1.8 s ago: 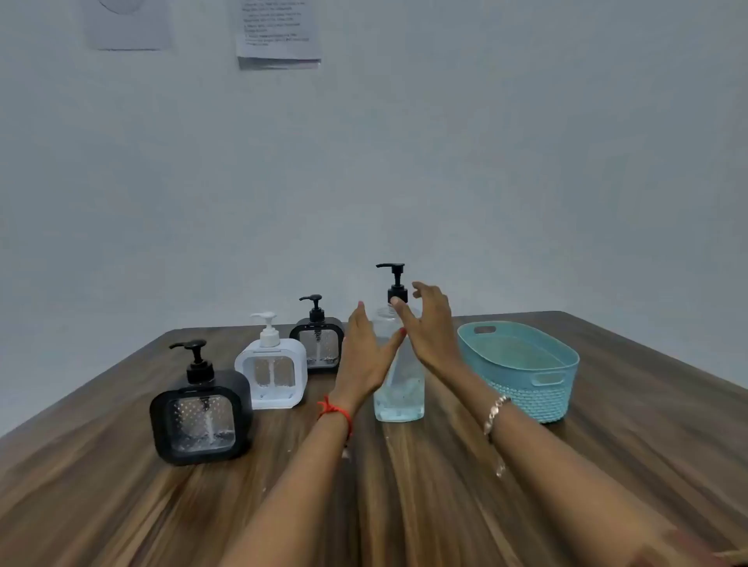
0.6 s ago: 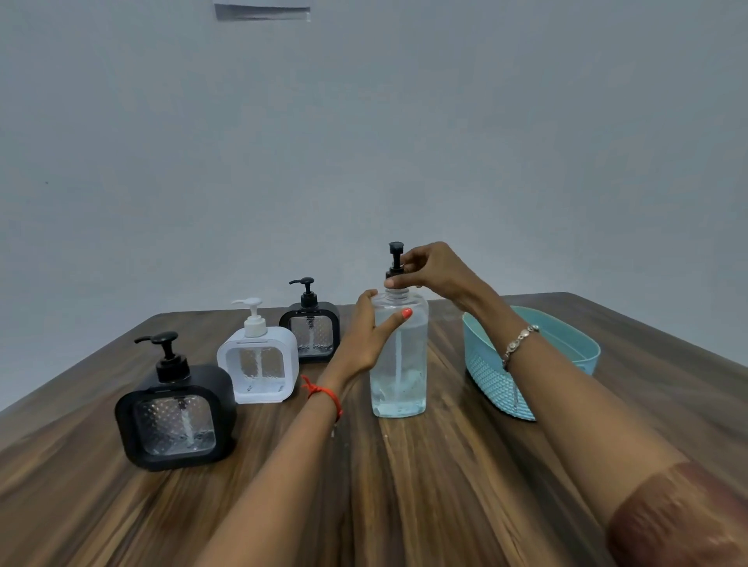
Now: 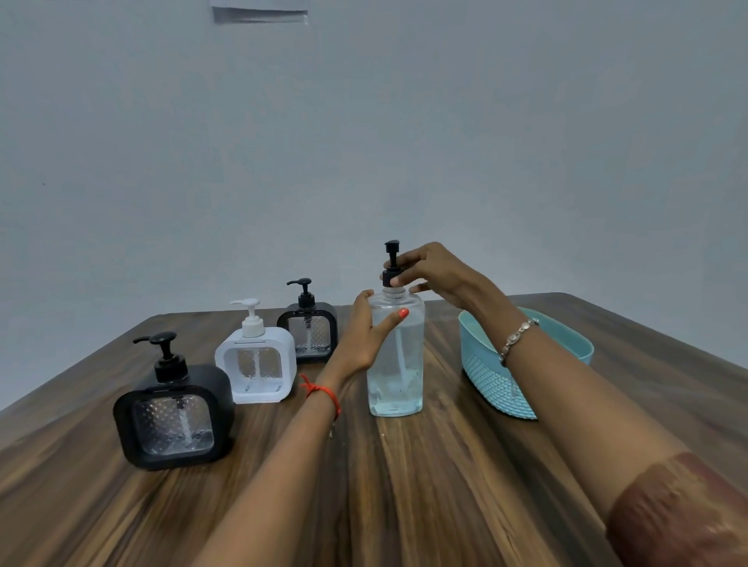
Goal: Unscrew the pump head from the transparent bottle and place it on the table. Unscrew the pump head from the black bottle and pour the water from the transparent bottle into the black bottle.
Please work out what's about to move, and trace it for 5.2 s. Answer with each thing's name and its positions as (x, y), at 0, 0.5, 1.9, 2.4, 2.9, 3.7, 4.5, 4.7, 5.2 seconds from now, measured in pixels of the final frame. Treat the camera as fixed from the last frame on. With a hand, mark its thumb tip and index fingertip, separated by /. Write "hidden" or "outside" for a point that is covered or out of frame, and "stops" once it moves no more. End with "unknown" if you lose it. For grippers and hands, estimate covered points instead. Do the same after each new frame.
black pump head with long tube: (393, 275) (392, 271) (439, 155) (498, 215) (457, 400) stops
black square bottle: (173, 419) (173, 419) (173, 419) (173, 419) (173, 419) (173, 419) (173, 419) (175, 425) (209, 407)
black pump head with short tube: (169, 365) (169, 365) (169, 365) (169, 365) (169, 365) (169, 365) (169, 365) (169, 362) (211, 341)
left hand: (404, 305)/(383, 290) (404, 305)/(380, 289) (407, 306)/(370, 286) (405, 307)/(372, 287) (409, 327)/(398, 306) (396, 325)/(369, 312) (153, 379)/(103, 346) (179, 408)/(130, 368) (212, 393)/(202, 367)
right hand: (393, 286)/(386, 274) (389, 285)/(386, 278) (420, 157)/(438, 174) (481, 235)/(489, 199) (459, 407)/(451, 403) (450, 365)/(425, 352) (160, 365)/(201, 356) (138, 380)/(176, 385) (190, 357)/(206, 366)

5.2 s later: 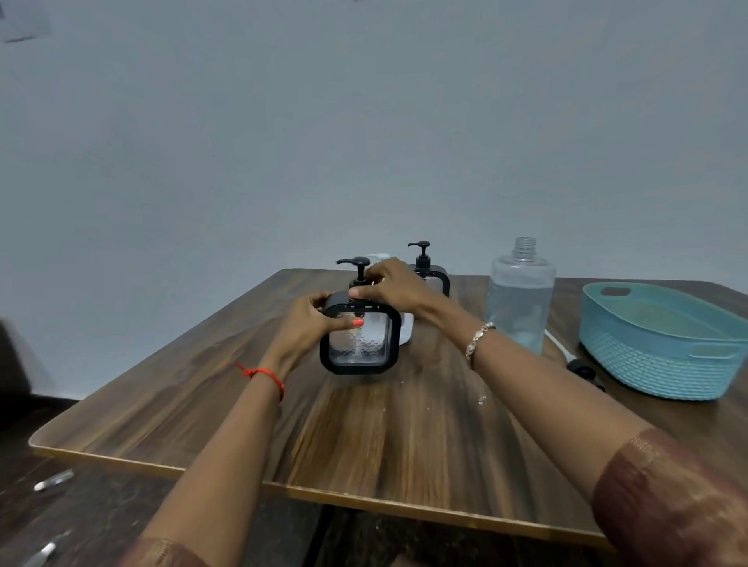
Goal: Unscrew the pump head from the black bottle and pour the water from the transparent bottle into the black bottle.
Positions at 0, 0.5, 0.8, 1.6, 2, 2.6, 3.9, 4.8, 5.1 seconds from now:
tall transparent bottle: (519, 304) (519, 304) (519, 304) (519, 304) (519, 304) (519, 304) (519, 304) (523, 303) (545, 282)
black square bottle: (360, 334) (444, 344) (467, 349) (465, 327) (467, 322) (463, 336) (444, 308) (446, 291) (447, 285)
black pump head with short tube: (361, 283) (445, 278) (463, 282) (467, 265) (472, 259) (496, 233) (499, 399) stops
left hand: (362, 323)/(353, 303) (439, 324)/(441, 304) (465, 327)/(464, 310) (465, 305)/(456, 283) (467, 300)/(459, 279) (468, 314)/(457, 289) (446, 290)/(429, 274) (457, 272)/(432, 253) (462, 271)/(428, 249)
right hand: (349, 292)/(361, 301) (444, 291)/(429, 284) (466, 288)/(445, 281) (472, 273)/(457, 261) (476, 269)/(458, 251) (501, 245)/(489, 226) (529, 302)/(555, 270) (495, 286)/(522, 262) (508, 276)/(544, 239)

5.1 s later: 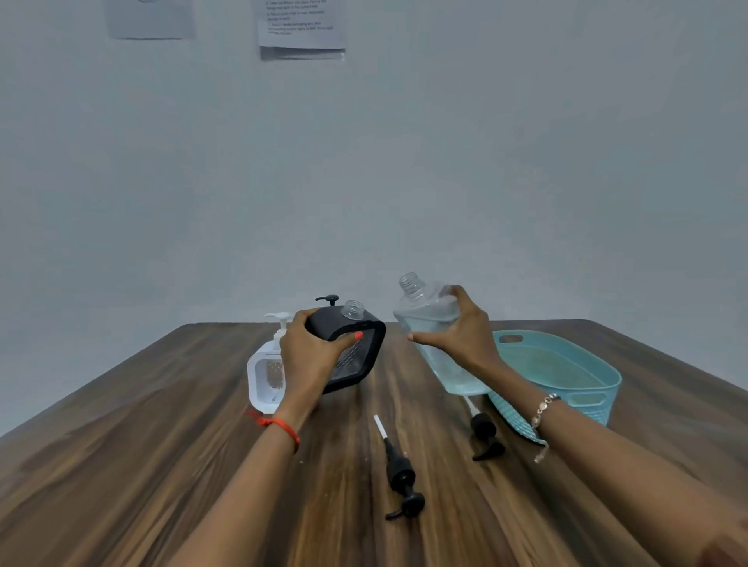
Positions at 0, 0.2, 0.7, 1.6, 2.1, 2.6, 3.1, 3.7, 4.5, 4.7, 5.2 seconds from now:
tall transparent bottle: (441, 340) (440, 336) (446, 323) (455, 322) (464, 322) stops
black square bottle: (346, 348) (350, 347) (349, 346) (346, 348) (353, 353) (356, 354) (358, 357) (359, 360) stops
left hand: (361, 333)/(327, 309) (366, 333)/(331, 309) (375, 331)/(339, 309) (377, 332)/(340, 309) (385, 335)/(350, 315) (390, 337)/(353, 315) (389, 339)/(353, 317) (390, 340)/(351, 317) (388, 342)/(343, 317) stops
right hand: (406, 335)/(438, 297) (408, 337)/(436, 293) (409, 339)/(428, 285) (415, 337)/(422, 281) (425, 340)/(429, 280) (427, 339)/(431, 277) (428, 340)/(431, 279) (430, 343)/(432, 280) (428, 343)/(428, 281) stops

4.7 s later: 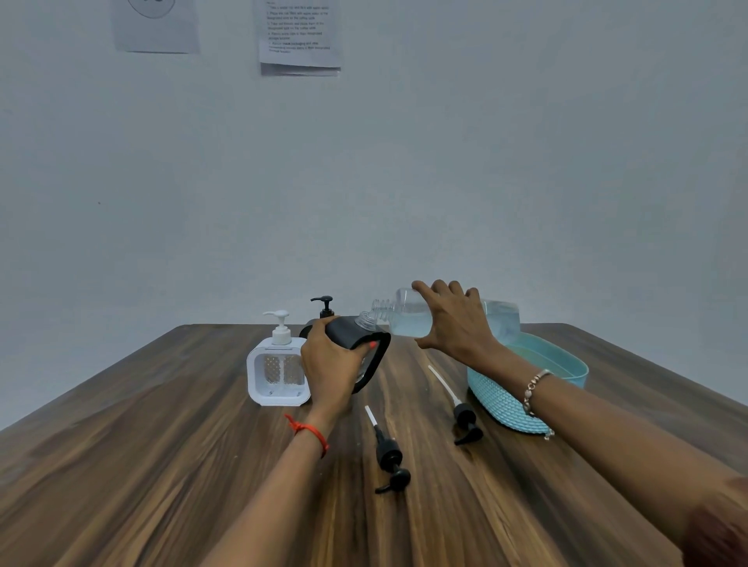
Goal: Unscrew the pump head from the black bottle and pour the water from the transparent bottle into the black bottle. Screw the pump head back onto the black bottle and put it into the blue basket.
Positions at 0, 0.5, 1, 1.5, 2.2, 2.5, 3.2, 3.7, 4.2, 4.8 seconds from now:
tall transparent bottle: (448, 317) (446, 317) (445, 317) (445, 316) (444, 319) (438, 317) (417, 350) (430, 368) stops
black square bottle: (349, 354) (348, 355) (347, 355) (347, 355) (347, 358) (346, 357) (347, 355) (351, 356) (353, 359) (376, 357)
black pump head with short tube: (389, 455) (389, 455) (389, 455) (389, 455) (389, 455) (389, 455) (389, 455) (389, 455) (387, 462) (418, 221)
left hand: (377, 336)/(338, 315) (375, 337)/(338, 318) (372, 338)/(334, 316) (371, 338)/(334, 315) (371, 340)/(334, 319) (367, 337)/(333, 318) (355, 335)/(332, 319) (353, 337)/(338, 321) (354, 338)/(340, 320) (378, 338)/(363, 319)
right hand: (415, 338)/(414, 283) (415, 338)/(413, 282) (414, 338)/(412, 281) (413, 338)/(411, 281) (412, 339)/(411, 283) (405, 336)/(413, 282) (402, 340)/(417, 319) (409, 335)/(440, 300) (391, 441)/(359, 441) (402, 235)/(405, 228)

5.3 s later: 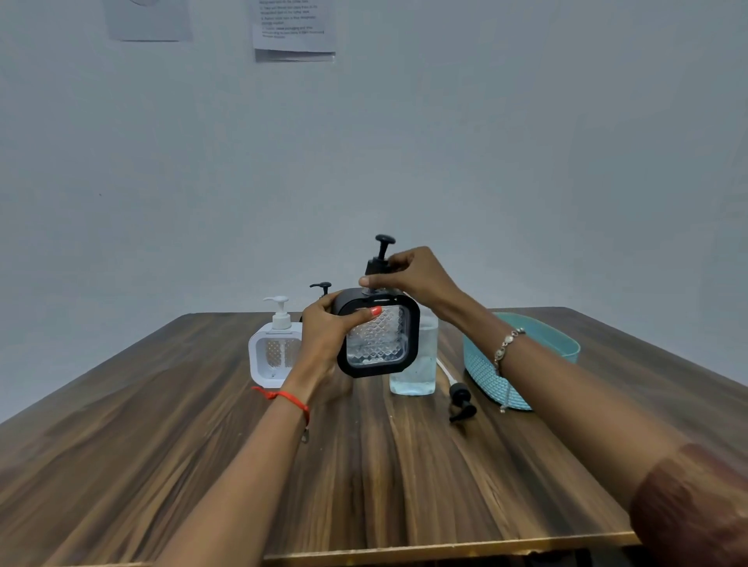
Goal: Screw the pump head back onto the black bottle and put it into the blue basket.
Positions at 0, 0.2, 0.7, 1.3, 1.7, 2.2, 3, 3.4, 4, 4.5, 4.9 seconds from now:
black square bottle: (376, 333) (376, 334) (376, 339) (378, 342) (381, 342) (379, 340) (386, 339) (399, 338) (503, 313) (541, 317) (540, 339)
black pump head with short tube: (378, 268) (376, 278) (375, 284) (378, 286) (379, 285) (375, 284) (386, 281) (396, 282) (498, 259) (533, 272) (532, 300)
left hand: (378, 311)/(363, 294) (379, 313)/(363, 296) (380, 317)/(364, 302) (382, 319)/(366, 304) (383, 318)/(370, 303) (382, 318)/(368, 302) (393, 314)/(377, 303) (406, 313)/(390, 303) (507, 288)/(485, 277) (537, 293)/(518, 285) (537, 324)/(535, 318)
right hand: (361, 282)/(374, 284) (368, 271)/(365, 273) (378, 277)/(381, 285) (368, 283)/(372, 288) (374, 294)/(371, 284) (364, 293)/(373, 296) (362, 279)/(377, 284) (378, 286)/(386, 284) (518, 300)/(514, 268) (556, 307)/(552, 278) (553, 332)/(549, 312)

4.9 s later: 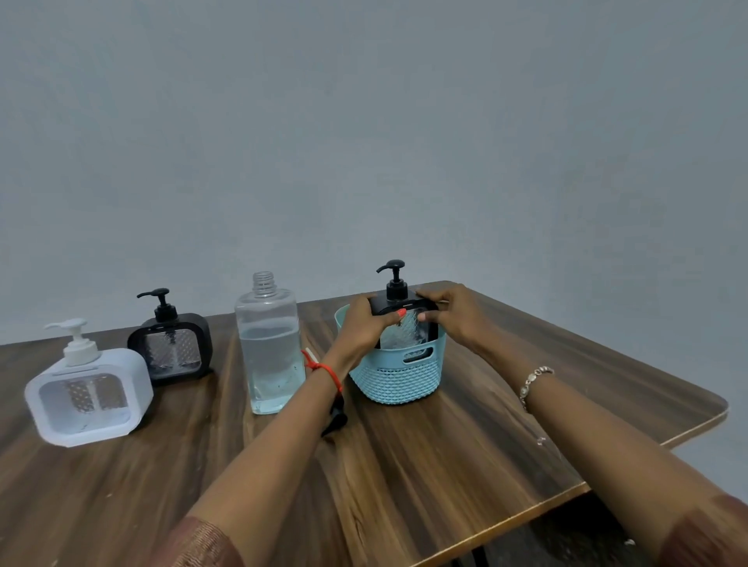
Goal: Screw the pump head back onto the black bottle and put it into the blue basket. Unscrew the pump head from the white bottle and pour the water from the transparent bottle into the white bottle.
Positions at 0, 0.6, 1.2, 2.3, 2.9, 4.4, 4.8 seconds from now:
black pump head with short tube: (396, 286) (401, 315) stops
white square bottle: (89, 396) (89, 396) (89, 396) (97, 397) (142, 362) (180, 356) (184, 349)
white pump head: (78, 344) (78, 344) (78, 344) (83, 342) (128, 301) (171, 272) (168, 270)
left hand: (403, 311)/(399, 306) (405, 334)/(391, 340) (304, 266)/(304, 277) (84, 392)/(80, 371) (132, 357)/(118, 337) (166, 346)/(150, 326) (165, 341)/(153, 319)
right hand: (421, 317)/(417, 295) (429, 333)/(419, 323) (341, 237)/(338, 224) (99, 379)/(103, 373) (140, 325)/(139, 315) (135, 296)/(161, 300) (160, 289)/(141, 270)

